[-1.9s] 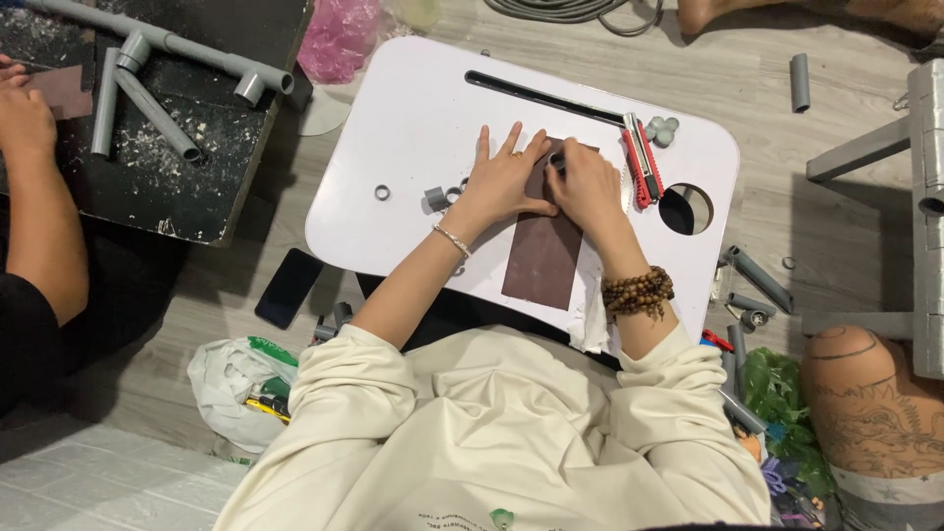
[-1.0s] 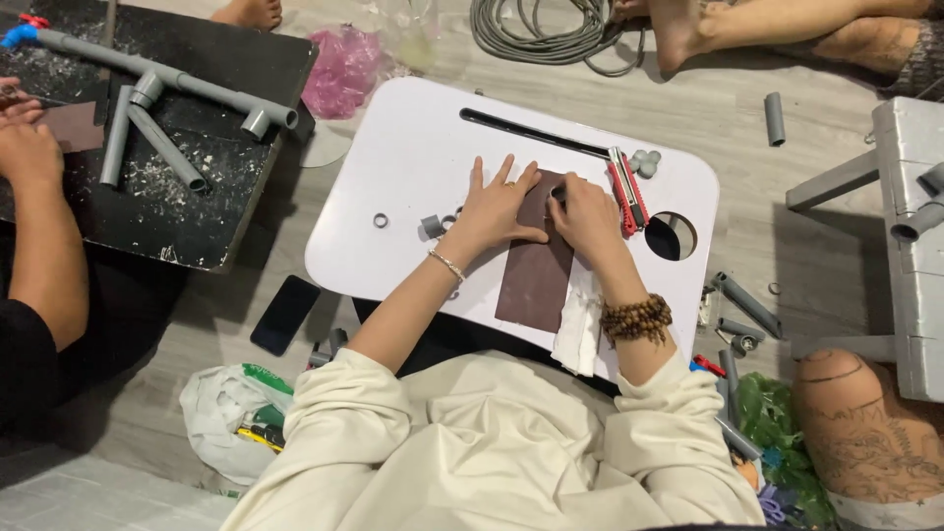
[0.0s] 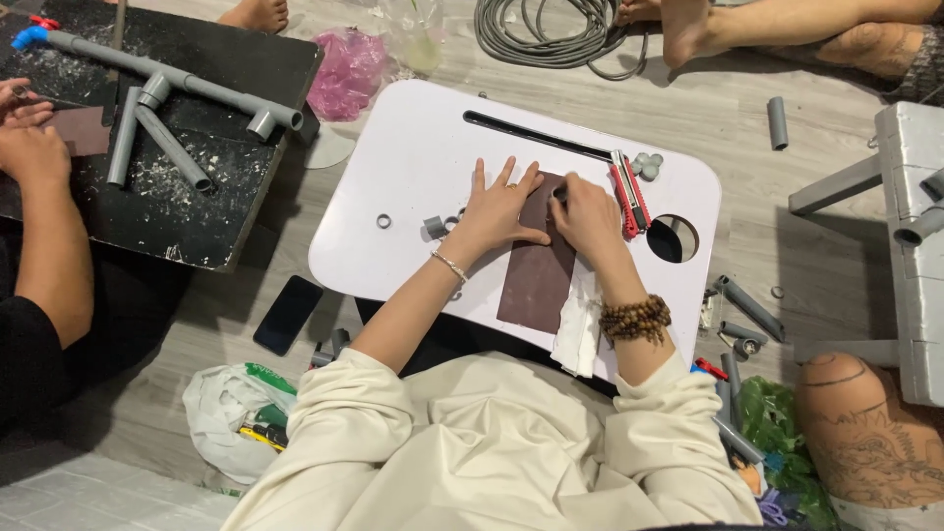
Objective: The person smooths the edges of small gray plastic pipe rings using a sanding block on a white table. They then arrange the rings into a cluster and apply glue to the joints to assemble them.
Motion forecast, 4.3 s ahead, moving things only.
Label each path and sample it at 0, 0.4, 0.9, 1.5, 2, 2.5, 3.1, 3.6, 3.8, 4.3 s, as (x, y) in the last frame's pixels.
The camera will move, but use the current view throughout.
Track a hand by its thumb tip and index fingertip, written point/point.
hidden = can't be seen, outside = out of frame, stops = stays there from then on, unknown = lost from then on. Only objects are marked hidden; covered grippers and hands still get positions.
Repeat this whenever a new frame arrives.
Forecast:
left hand: (549, 245)/(534, 164) (551, 244)/(535, 163) (550, 245)/(534, 165) (552, 244)/(540, 163) (551, 242)/(539, 162) (553, 244)/(543, 163) (556, 240)/(545, 167) (559, 243)/(548, 182) stops

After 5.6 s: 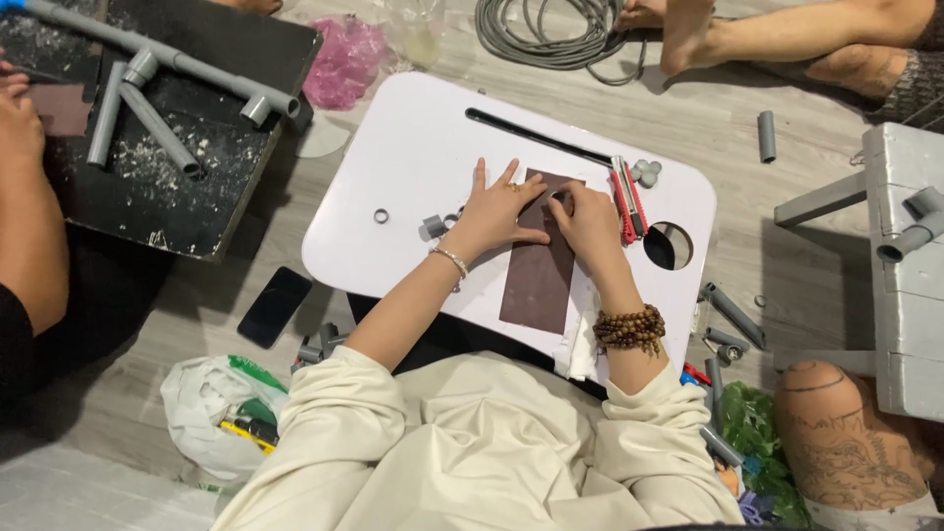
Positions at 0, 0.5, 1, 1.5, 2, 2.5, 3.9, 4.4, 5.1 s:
small gray plastic pipe ring: (562, 198) (567, 191) (556, 197) (562, 197) (557, 203) (550, 218) (552, 222) (549, 220) (546, 217)
white lap table: (512, 223) (512, 223) (512, 223) (512, 223) (520, 236) (519, 255) (513, 249) stops
left hand: (551, 246)/(543, 186) (552, 247)/(546, 186) (552, 247)/(548, 187) (473, 152)/(448, 107) (361, 169)/(338, 156) (349, 215)/(319, 199) (397, 217)/(364, 180) (529, 255)/(524, 200) (535, 233)/(541, 210)
right hand: (552, 204)/(561, 193) (560, 198)/(571, 188) (550, 204)/(558, 193) (555, 204)/(565, 192) (552, 211)/(559, 198) (544, 228)/(551, 214) stops

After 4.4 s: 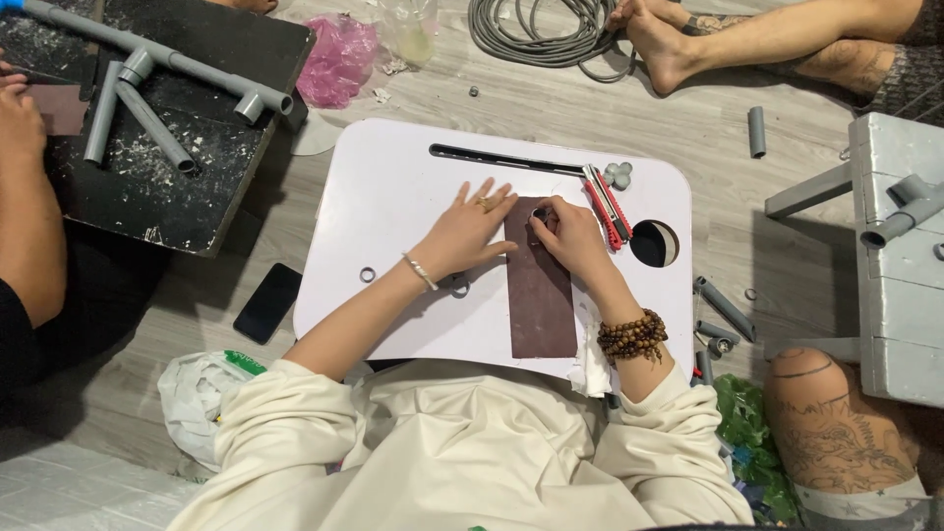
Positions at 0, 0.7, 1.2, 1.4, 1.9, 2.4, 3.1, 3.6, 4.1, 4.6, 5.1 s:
left hand: (520, 248)/(514, 195) (526, 227)/(532, 203) (534, 254)/(520, 202) stops

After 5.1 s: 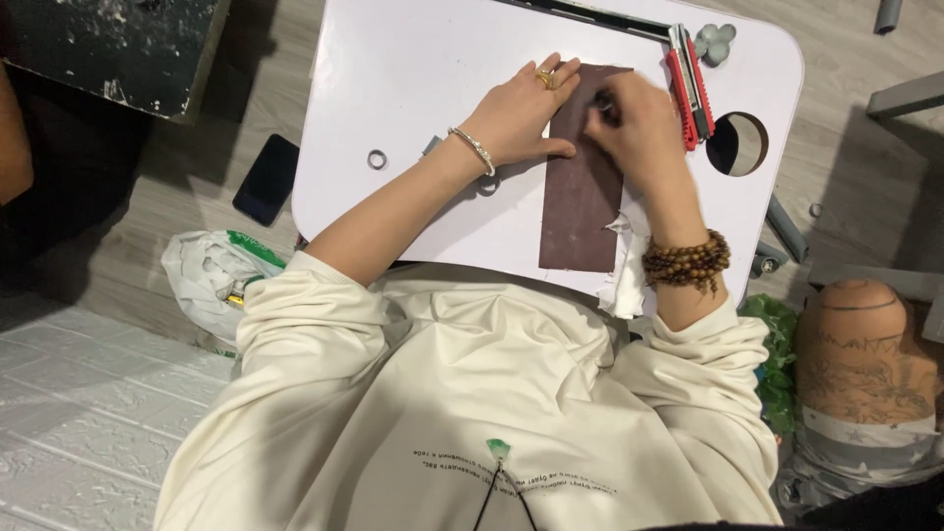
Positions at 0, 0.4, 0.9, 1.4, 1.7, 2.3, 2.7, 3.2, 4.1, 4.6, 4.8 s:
small gray plastic pipe ring: (605, 102) (589, 106) (600, 101) (614, 92) (606, 98) (585, 114) (619, 91) (606, 92) (601, 112) (595, 113) (593, 111)

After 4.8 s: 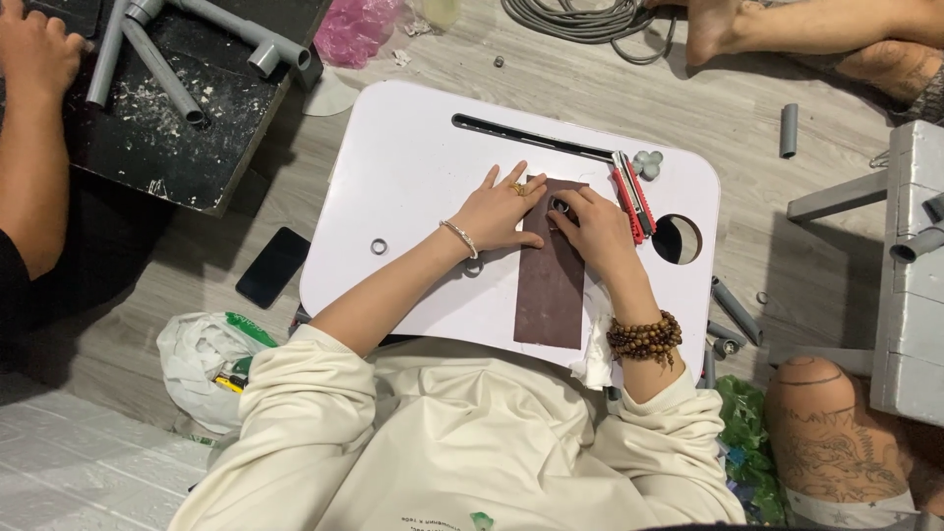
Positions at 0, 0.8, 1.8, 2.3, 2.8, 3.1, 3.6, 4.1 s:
small gray plastic pipe ring: (559, 205) (564, 201) (566, 199) (575, 199) (567, 198) (568, 199) (565, 202) (577, 194)
right hand: (555, 216)/(557, 199) (552, 210)/(562, 193) (565, 213)/(566, 192) (583, 207)/(574, 190) (568, 211)/(563, 187) (558, 209)/(569, 190) (559, 207)/(565, 195) (568, 200)/(577, 190)

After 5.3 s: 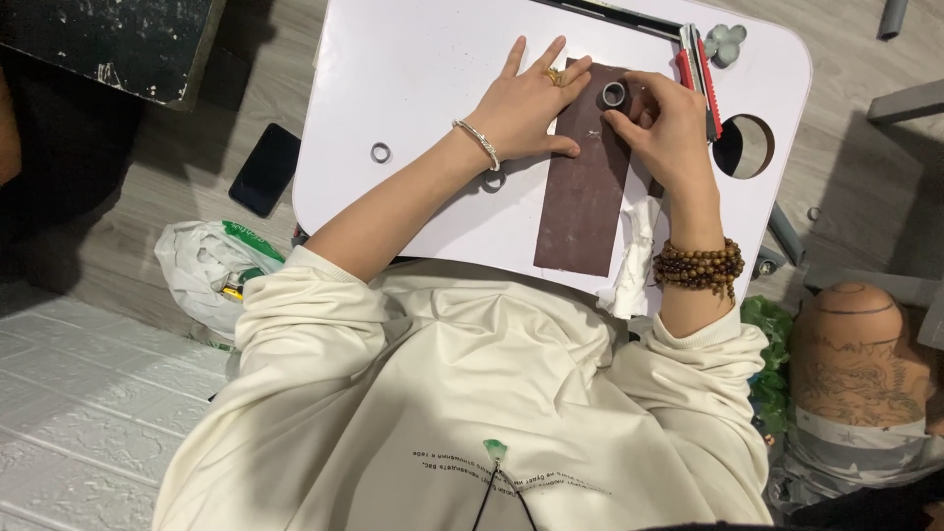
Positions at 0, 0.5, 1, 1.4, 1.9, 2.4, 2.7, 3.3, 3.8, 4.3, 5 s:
small gray plastic pipe ring: (614, 94) (618, 91) (637, 81) (635, 82) (632, 86) (632, 91) (628, 95) (613, 103) (597, 105) (624, 96) (612, 141)
left hand: (574, 155)/(585, 72) (574, 156)/(584, 74) (575, 156)/(583, 74) (574, 156)/(583, 75) (574, 157)/(583, 76) (574, 157)/(582, 76) (574, 157)/(582, 76) (576, 156)/(584, 75) (574, 158)/(582, 75) (572, 156)/(582, 75) (471, 198)/(515, 151)
right hand: (611, 115)/(624, 79) (615, 106)/(622, 85) (644, 90)/(638, 76) (641, 95)/(639, 68) (640, 97)/(636, 72) (641, 101)/(633, 76) (640, 104)/(628, 80) (601, 113)/(618, 93) (591, 119)/(594, 97) (617, 107)/(620, 77) (606, 149)/(616, 128)

